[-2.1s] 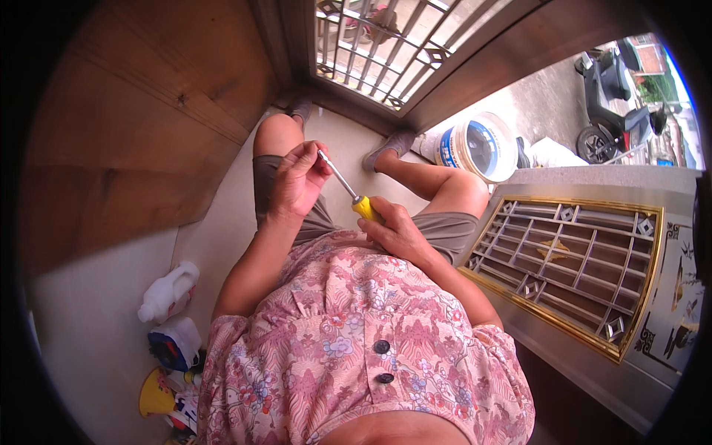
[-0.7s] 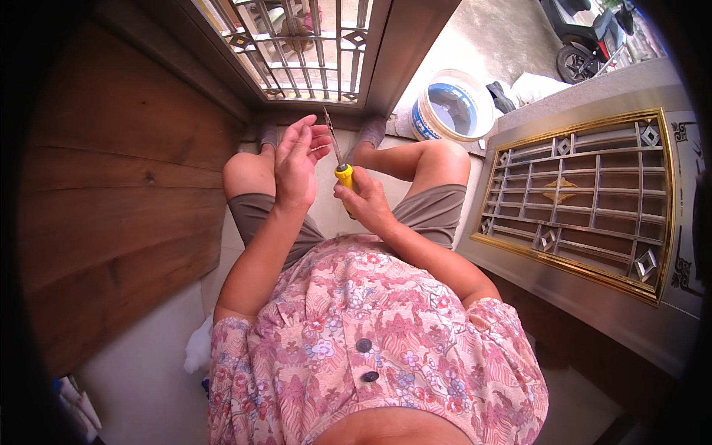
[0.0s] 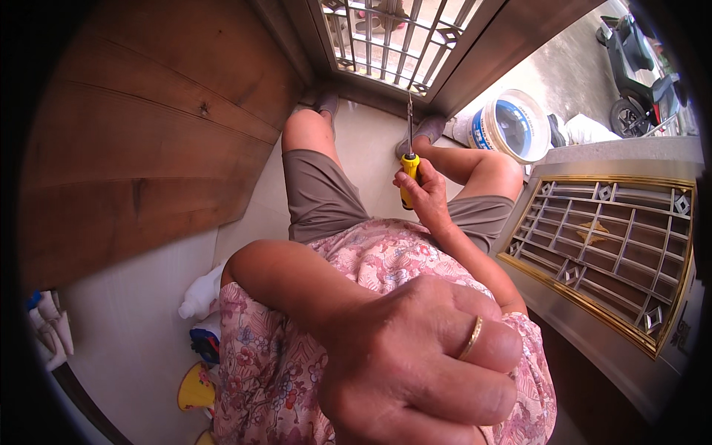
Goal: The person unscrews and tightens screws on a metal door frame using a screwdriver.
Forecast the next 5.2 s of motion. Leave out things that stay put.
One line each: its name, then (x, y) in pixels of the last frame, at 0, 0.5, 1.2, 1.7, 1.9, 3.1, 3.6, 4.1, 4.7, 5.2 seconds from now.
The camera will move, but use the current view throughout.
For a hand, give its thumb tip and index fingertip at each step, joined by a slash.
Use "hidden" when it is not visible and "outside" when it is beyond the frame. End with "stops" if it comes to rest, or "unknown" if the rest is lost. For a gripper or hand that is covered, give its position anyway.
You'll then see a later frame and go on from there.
yellow-handled screwdriver: (411, 159) (413, 158) (420, 159) (395, 159) (378, 151) (326, 106) (326, 99) (322, 94) stops
left hand: outside/(434, 398) outside/(425, 429) (431, 289)/(406, 271) (402, 173)/(394, 157) (384, 162)/(380, 149) (328, 110)/(324, 108) (328, 100)/(325, 98) (327, 95)/(314, 95) (328, 95)/(319, 98) (329, 93)/(327, 96)
right hand: (401, 176)/(405, 170) (400, 175)/(406, 172) (408, 176)/(413, 173) (390, 177)/(392, 169) (373, 173)/(377, 160) (382, 129)/(380, 116) stops

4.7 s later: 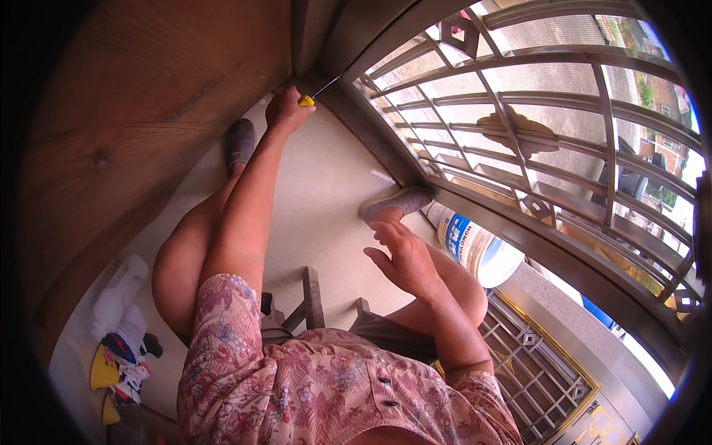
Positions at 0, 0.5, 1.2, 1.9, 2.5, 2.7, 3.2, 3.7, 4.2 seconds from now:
left hand: (313, 107)/(300, 104) (317, 105)/(311, 106) (325, 99)/(318, 107) (330, 97)/(317, 104) (321, 105)/(310, 93) (331, 98)/(316, 100) (328, 109)/(322, 100) (333, 91)/(322, 98) (325, 89)/(325, 92)

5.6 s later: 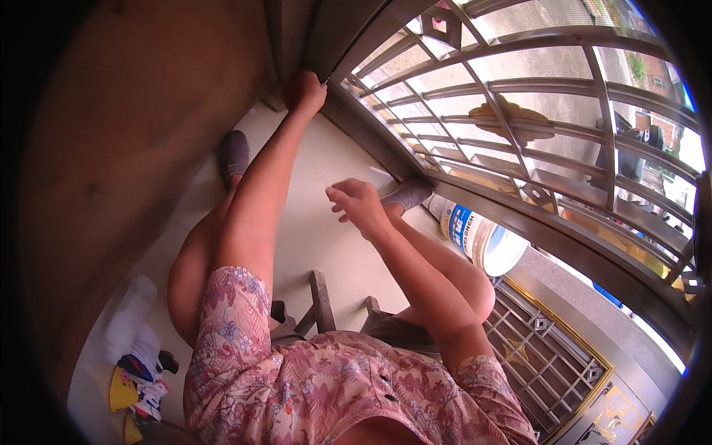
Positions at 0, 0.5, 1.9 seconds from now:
yellow-handled screwdriver: (304, 102) (308, 118) (305, 110)
left hand: (323, 85)/(314, 88) (326, 87)/(319, 90) (298, 116)/(292, 117)
right hand: (328, 191)/(332, 192) (283, 138)/(290, 147) (337, 172)/(335, 175)

